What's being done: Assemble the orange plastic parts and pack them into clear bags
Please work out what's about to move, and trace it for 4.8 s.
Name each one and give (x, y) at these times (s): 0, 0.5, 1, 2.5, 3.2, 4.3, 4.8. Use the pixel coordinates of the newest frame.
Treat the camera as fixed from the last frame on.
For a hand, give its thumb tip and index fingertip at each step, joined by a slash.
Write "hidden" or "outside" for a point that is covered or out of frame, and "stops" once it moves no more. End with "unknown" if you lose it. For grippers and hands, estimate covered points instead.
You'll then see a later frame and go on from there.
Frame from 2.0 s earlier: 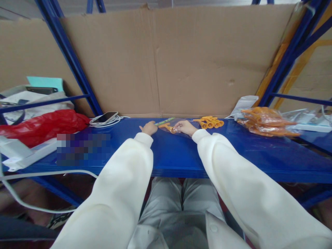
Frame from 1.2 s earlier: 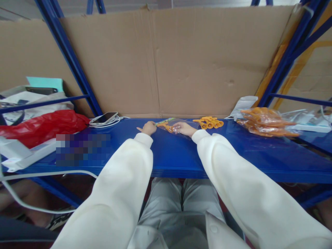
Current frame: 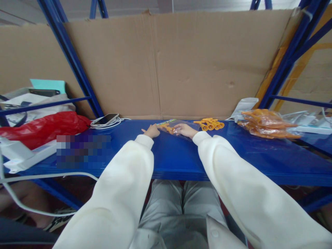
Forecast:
clear plastic bag with printed header: (172, 127) (172, 128) (177, 127) (163, 129) (163, 129) (165, 129) (165, 130)
orange plastic horn-shaped part: (168, 129) (168, 129) (169, 131) (161, 135) (161, 135) (163, 135) (164, 135)
orange plastic horn-shaped part: hidden hidden hidden (201, 123) (193, 114) (176, 125) (175, 130)
left hand: (156, 134)/(163, 129) (156, 133)/(164, 129) (167, 126)/(171, 124) (164, 132)/(166, 127) (163, 128)/(163, 124) (165, 128)/(165, 122) (161, 127)/(159, 123)
right hand: (172, 132)/(172, 129) (173, 133)/(170, 130) (172, 134)/(168, 131) (199, 129)/(199, 126) (195, 114)/(197, 111) (179, 126)/(179, 122) (181, 132)/(179, 131)

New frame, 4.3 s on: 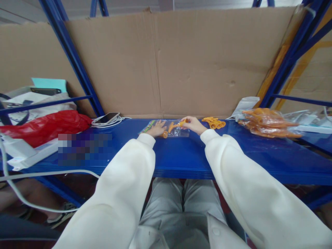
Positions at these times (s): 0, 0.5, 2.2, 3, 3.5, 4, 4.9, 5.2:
clear plastic bag with printed header: (166, 128) (166, 129) (174, 131) (175, 130) (170, 129) (169, 129) (164, 128) (164, 129)
orange plastic horn-shaped part: (177, 124) (176, 129) (173, 126) (172, 127) (167, 126) (165, 126) stops
orange plastic horn-shaped part: hidden hidden hidden hidden (200, 126) (198, 127) (197, 125) (194, 118)
left hand: (166, 127)/(165, 121) (162, 126)/(160, 122) (164, 127)/(169, 125) (165, 128)/(169, 124) (159, 128)/(163, 124) (159, 125)/(161, 122) stops
right hand: (180, 125)/(181, 121) (182, 131)/(180, 130) (182, 133)/(176, 130) (197, 120)/(194, 121) (200, 125)/(195, 125) (199, 128)/(194, 126) (205, 125)/(200, 125) (200, 121)/(197, 120)

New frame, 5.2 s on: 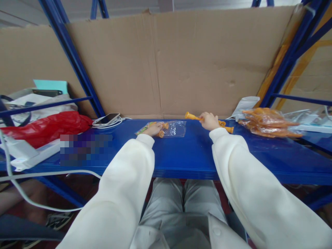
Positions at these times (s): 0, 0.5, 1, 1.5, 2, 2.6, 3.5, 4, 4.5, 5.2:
clear plastic bag with printed header: (165, 129) (165, 129) (169, 131) (171, 132) (172, 132) (175, 133) (176, 134) (175, 133) (173, 131) (173, 131)
orange plastic horn-shaped part: (161, 134) (162, 135) (164, 136) (165, 137) (166, 137) stops
orange plastic horn-shaped part: (164, 126) (166, 126) (169, 128) (169, 128) (170, 130) stops
orange plastic horn-shaped part: (195, 118) (184, 126) (182, 124) (181, 123) (180, 126) (180, 128) (179, 130) (177, 128) stops
left hand: (162, 125)/(165, 124) (164, 124)/(166, 124) (166, 124)/(168, 122) (165, 124)/(169, 122) (165, 124)/(166, 124) (168, 126)/(169, 125) (169, 125)/(171, 126) (169, 126)/(172, 127) (167, 126)/(168, 122) (166, 126)/(167, 122)
right hand: (201, 121)/(198, 119) (192, 128)/(189, 127) (187, 128)/(188, 126) (186, 127)/(188, 126) (186, 129)/(186, 127) (186, 131)/(186, 129) (183, 131)/(183, 132) (182, 130)/(180, 129) (183, 133)/(182, 125) (179, 134)/(184, 134)

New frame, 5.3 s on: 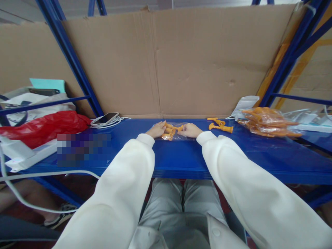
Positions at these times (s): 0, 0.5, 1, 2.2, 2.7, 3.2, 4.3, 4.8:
left hand: (165, 126)/(166, 122) (166, 126)/(167, 121) (165, 126)/(165, 122) (159, 127)/(162, 120) (164, 128)/(169, 124) (166, 129)/(167, 128) stops
right hand: (178, 133)/(182, 135) (179, 132)/(180, 133) (178, 133)/(180, 134) (175, 134)/(171, 128) (175, 133)/(171, 127) (177, 133)/(176, 132) (177, 131)/(177, 128) unknown

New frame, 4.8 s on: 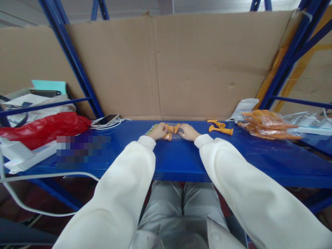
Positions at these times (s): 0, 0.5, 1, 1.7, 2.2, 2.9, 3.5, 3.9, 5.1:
orange plastic horn-shaped part: (168, 137) (167, 137) (167, 137) (167, 136) (165, 136) (162, 134) (161, 134) (164, 133) hidden
orange plastic horn-shaped part: (221, 129) (221, 129) (221, 129) (221, 129) (214, 128) (204, 131) (192, 125) (183, 129) (179, 130)
left hand: (165, 129)/(166, 130) (165, 130)/(165, 130) (165, 130)/(166, 130) (165, 129)/(166, 130) (165, 130)/(164, 130) (160, 128)/(160, 129) (155, 128)/(155, 126) (158, 128)/(160, 126) (169, 127)/(167, 123)

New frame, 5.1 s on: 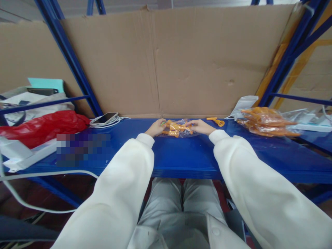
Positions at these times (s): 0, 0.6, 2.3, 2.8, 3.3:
clear plastic bag with printed header: (174, 128) (175, 129) (173, 127) (171, 127) (166, 126)
orange plastic horn-shaped part: (180, 127) (178, 129) (173, 128) (171, 126) (166, 126)
orange plastic horn-shaped part: (216, 120) (216, 120) (205, 126) stops
left hand: (169, 125)/(167, 121) (166, 124)/(166, 121) (163, 123)/(165, 122) (162, 124)/(164, 122) (159, 127)/(160, 121)
right hand: (188, 129)/(183, 128) (185, 132)/(182, 133) (206, 121)/(202, 122) (200, 125)/(201, 123) (205, 134)/(212, 132)

